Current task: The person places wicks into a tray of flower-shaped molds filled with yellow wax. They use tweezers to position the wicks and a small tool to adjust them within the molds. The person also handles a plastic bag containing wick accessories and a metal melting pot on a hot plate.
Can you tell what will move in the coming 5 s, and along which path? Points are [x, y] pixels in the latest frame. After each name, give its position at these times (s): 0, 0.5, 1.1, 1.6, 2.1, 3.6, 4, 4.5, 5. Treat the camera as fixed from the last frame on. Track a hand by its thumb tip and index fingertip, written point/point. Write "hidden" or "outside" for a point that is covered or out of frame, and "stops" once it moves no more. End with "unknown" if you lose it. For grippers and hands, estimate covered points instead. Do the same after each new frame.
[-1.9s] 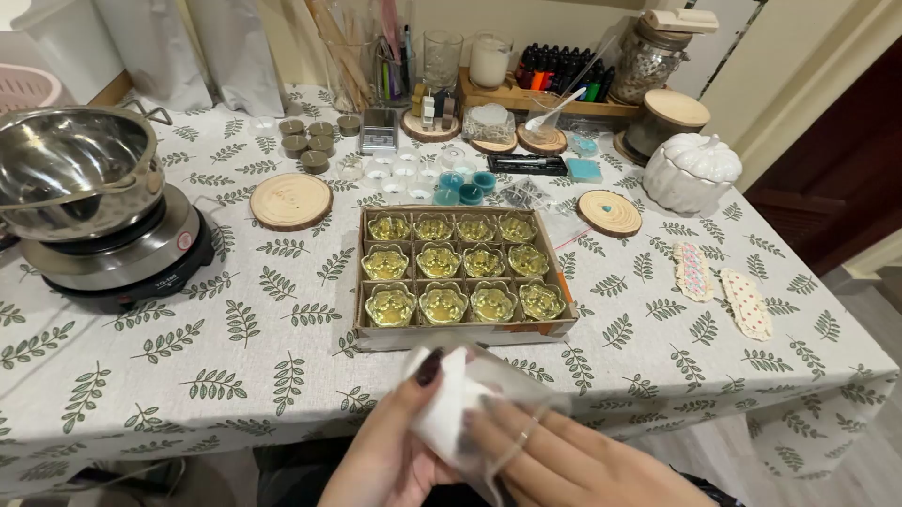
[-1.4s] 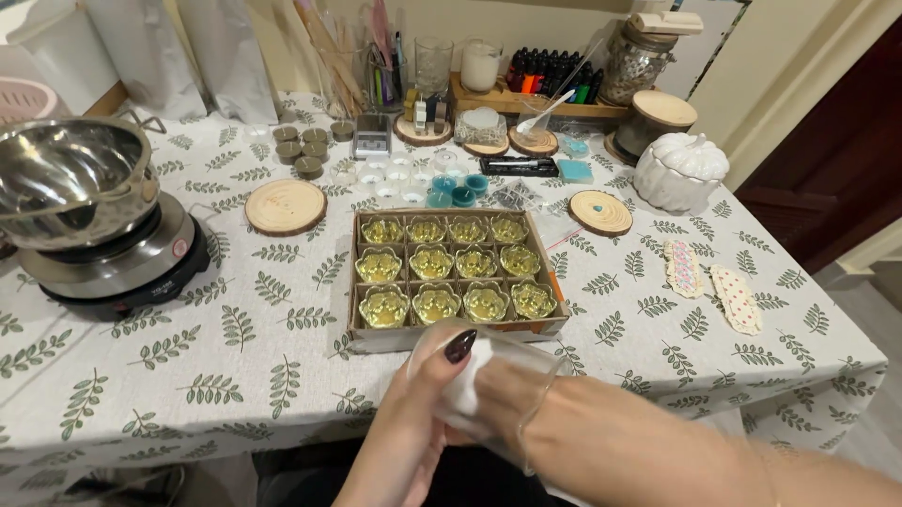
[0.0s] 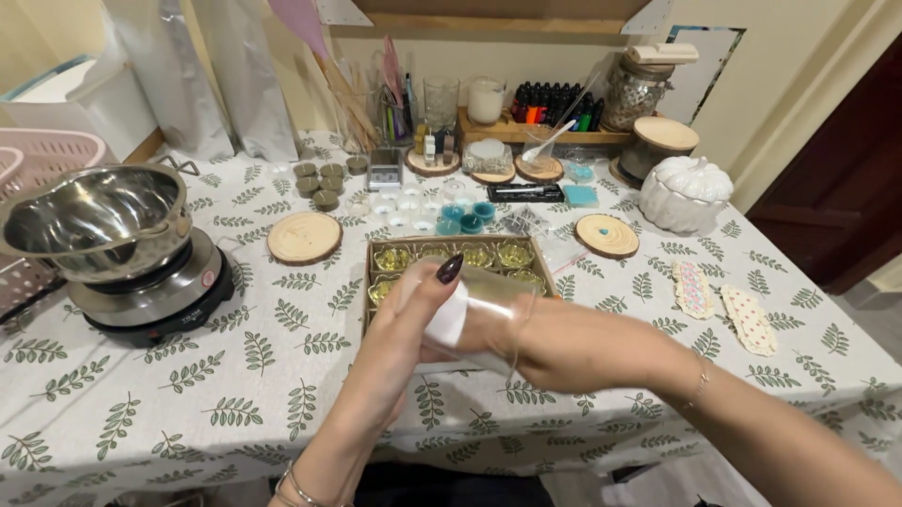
clear glass beaker: [472, 313] [467, 312] [481, 315] [485, 305] [485, 310] [438, 308] [426, 331] [364, 265] [333, 191]
crumpled white tissue: [447, 317] [440, 315] [445, 308] [489, 329] [470, 317] [544, 327] [471, 334] [513, 218] [401, 197]
left hand: [441, 279]/[460, 278] [417, 260]/[463, 287] [425, 267]/[465, 279] [447, 283]/[454, 258] [454, 310]/[441, 247] [387, 283]/[405, 255] [407, 337]/[376, 281] [300, 273]/[365, 260] [269, 204]/[330, 200]
right hand: [526, 352]/[428, 340] [526, 350]/[434, 342] [511, 362]/[438, 333] [533, 335]/[484, 295] [519, 341]/[458, 282] [567, 310]/[553, 296] [499, 388]/[500, 300] [462, 215]/[467, 179] [346, 181]/[333, 150]

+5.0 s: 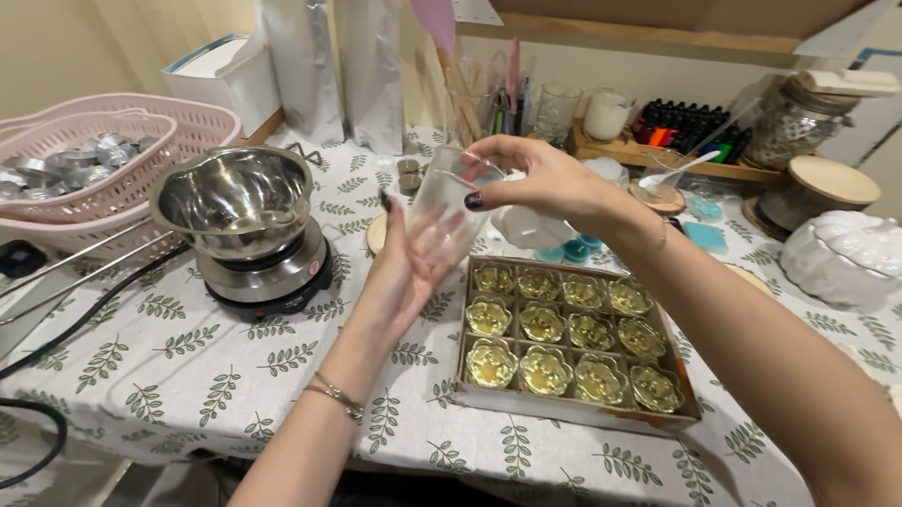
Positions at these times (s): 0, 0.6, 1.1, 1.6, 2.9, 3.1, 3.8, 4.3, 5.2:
clear glass beaker: [454, 204] [437, 184] [388, 184] [378, 176] stops
crumpled white tissue: [528, 223] [485, 198] [438, 191] [474, 172] [717, 344] [698, 326] stops
plain round wood-slice coaster: [383, 235] [411, 235] [388, 214] stops
left hand: [391, 210]/[444, 210] [438, 268]/[367, 211] [419, 230]/[337, 197] [409, 240]/[360, 208] [456, 217]/[460, 211] [476, 207]/[478, 193] [442, 171]/[427, 134] [444, 172]/[427, 130] [439, 166]/[421, 124]
right hand: [477, 200]/[462, 164] [440, 188]/[441, 141] [390, 184]/[393, 146] [445, 130]/[439, 131] [723, 330]/[687, 313] [706, 269]/[691, 258] [539, 83]/[527, 67] [535, 88]/[524, 70] [538, 81]/[536, 77]

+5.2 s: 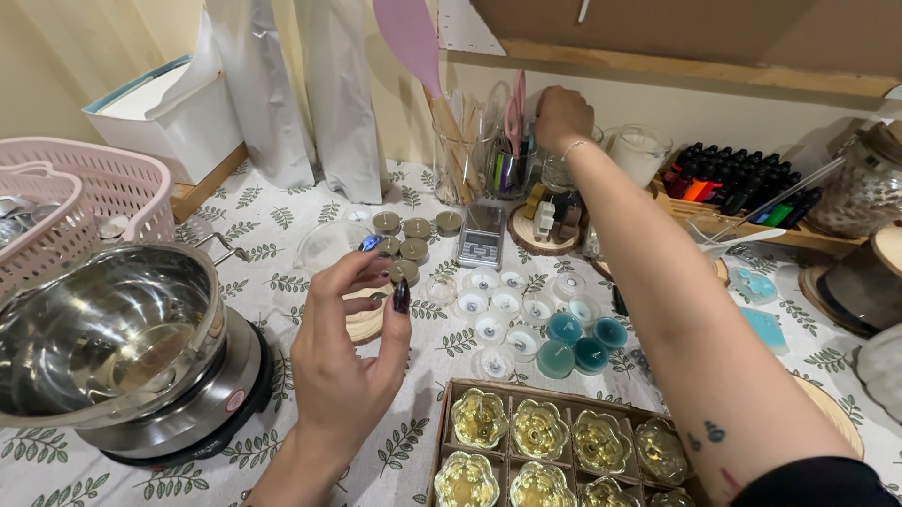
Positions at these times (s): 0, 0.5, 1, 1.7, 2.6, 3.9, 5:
black tweezers: hidden hidden hidden [554, 93] outside [731, 499] [708, 497]
left hand: [396, 302]/[367, 250] [399, 301]/[373, 251] [398, 303]/[372, 252] [394, 307]/[373, 259] [414, 331]/[396, 296] [510, 403]/[509, 373] [505, 401]/[499, 362]
right hand: [543, 121]/[541, 115] [539, 119]/[535, 114] [535, 121]/[539, 115] [584, 74]/[586, 68] outside outside/[712, 484] outside/[687, 483]

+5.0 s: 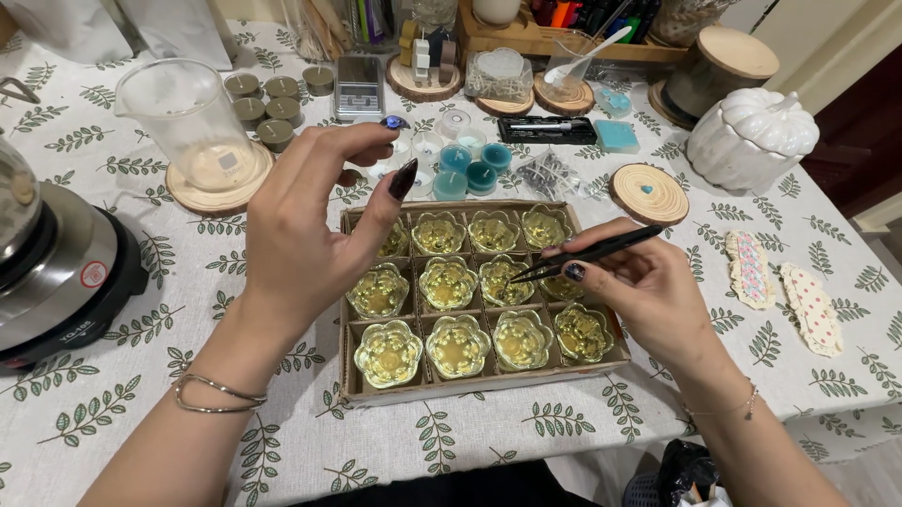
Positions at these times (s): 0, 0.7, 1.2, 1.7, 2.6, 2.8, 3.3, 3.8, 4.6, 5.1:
right hand: [578, 275]/[572, 249] [569, 269]/[566, 244] [581, 259]/[577, 233] [578, 254]/[574, 231] [569, 256]/[567, 232] [567, 268]/[566, 242] [567, 279]/[563, 253] [563, 279]/[556, 256] stops

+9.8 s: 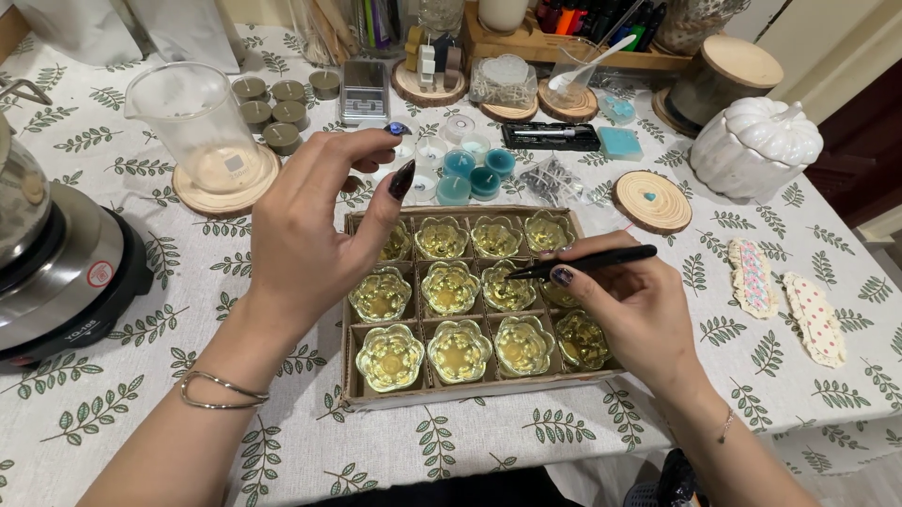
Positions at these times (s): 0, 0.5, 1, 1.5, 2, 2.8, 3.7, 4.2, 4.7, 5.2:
black tweezers: [581, 263] [582, 270] [580, 274] [579, 274] [580, 274] [579, 274] [580, 273] [582, 271] [604, 255] [783, 247]
left hand: [394, 181]/[387, 142] [394, 180]/[387, 143] [394, 181]/[386, 142] [395, 182]/[388, 143] [395, 182]/[388, 143] [396, 180]/[389, 144] [398, 180]/[388, 144] [394, 180]/[387, 145] [395, 182]/[387, 143] [393, 180]/[394, 173]
right hand: [570, 280]/[566, 255] [569, 286]/[565, 263] [567, 287]/[564, 266] [566, 290]/[563, 269] [565, 289]/[563, 269] [564, 289]/[561, 268] [566, 287]/[563, 265] [570, 287]/[567, 263] [595, 267]/[600, 248] [755, 241]/[767, 234]

